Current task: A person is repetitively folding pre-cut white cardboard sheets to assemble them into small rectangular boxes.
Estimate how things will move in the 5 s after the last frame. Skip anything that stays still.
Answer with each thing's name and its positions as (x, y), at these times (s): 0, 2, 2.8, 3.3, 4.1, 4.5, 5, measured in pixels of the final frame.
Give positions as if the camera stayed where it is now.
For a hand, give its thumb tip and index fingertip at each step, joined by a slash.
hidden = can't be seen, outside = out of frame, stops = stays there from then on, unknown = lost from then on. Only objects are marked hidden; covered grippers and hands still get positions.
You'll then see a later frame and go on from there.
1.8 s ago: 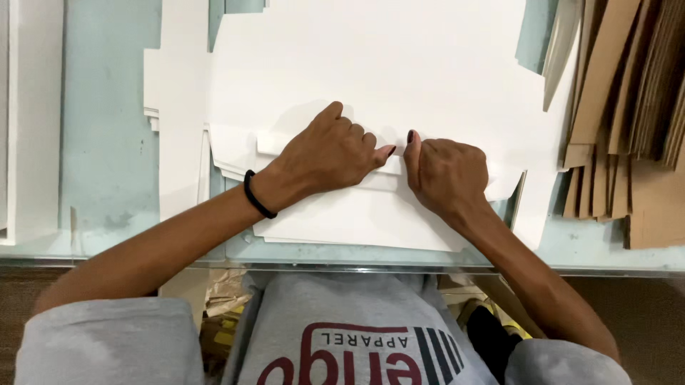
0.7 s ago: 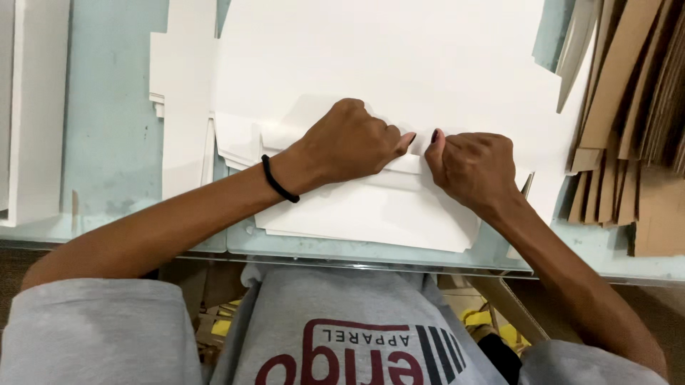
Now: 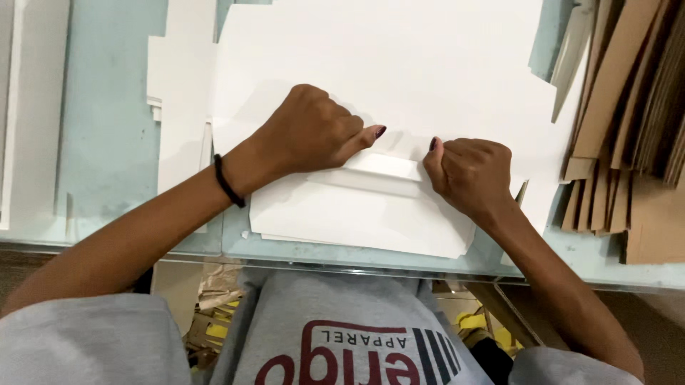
white pre-cut cardboard box sheet: (375, 70) outside (474, 23) (431, 33) (368, 85) (381, 93) (385, 100)
left hand: (381, 135)/(339, 141) (360, 39)/(363, 25) (237, 55)/(197, 2) (324, 189)/(332, 179) (352, 191)/(355, 237) (371, 193)/(369, 185) (259, 248)/(266, 242)
right hand: (439, 139)/(456, 184) outside (614, 114)/(627, 61) outside (530, 169)/(541, 125) (522, 148)/(487, 117) (471, 177)/(459, 146)

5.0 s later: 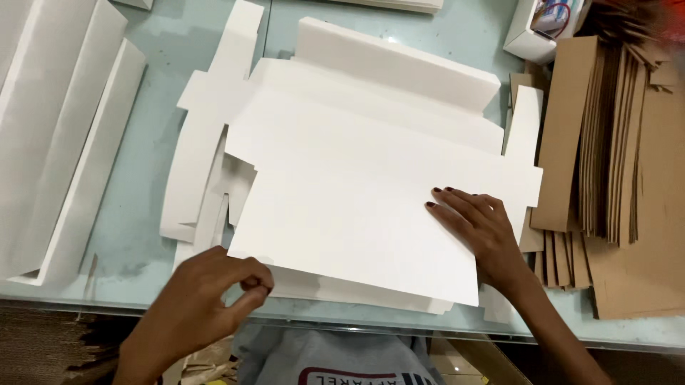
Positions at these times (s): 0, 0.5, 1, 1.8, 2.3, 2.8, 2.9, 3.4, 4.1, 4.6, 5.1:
white pre-cut cardboard box sheet: (369, 171) (382, 173) (379, 174) (392, 128) (391, 131) (393, 126) (394, 125) (386, 121) (384, 123) (391, 127) (390, 126)
left hand: (262, 294)/(269, 289) (242, 286)/(284, 200) (259, 195)/(289, 175) (303, 136)/(284, 127) (387, 120)/(390, 104) (388, 108)/(393, 91) (380, 96)/(385, 84) (352, 69)/(353, 81) (287, 61)/(293, 66) (371, 81)/(371, 90) (359, 74)/(364, 81)
right hand: (443, 232)/(430, 206) (450, 235)/(438, 213) (453, 231)/(438, 215) (458, 163)/(492, 176) (448, 162)/(506, 157) (450, 147)/(504, 110) (453, 140)/(517, 100) (336, 141)/(354, 83) (453, 141)/(483, 100) (363, 134)/(361, 86) (433, 118)/(444, 92)

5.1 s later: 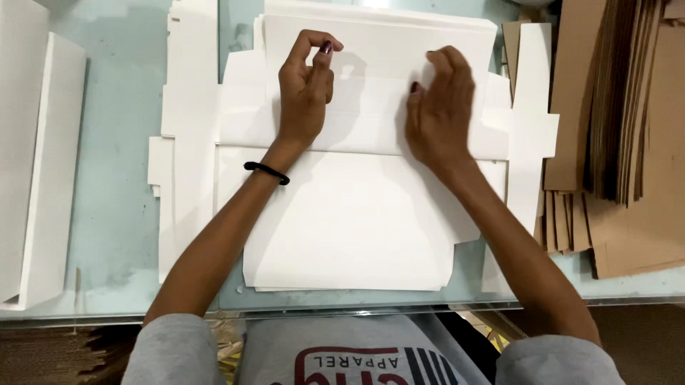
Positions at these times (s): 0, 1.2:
left hand: (326, 46)/(335, 53) (299, 119)/(299, 95)
right hand: (418, 87)/(428, 56) (482, 149)/(485, 131)

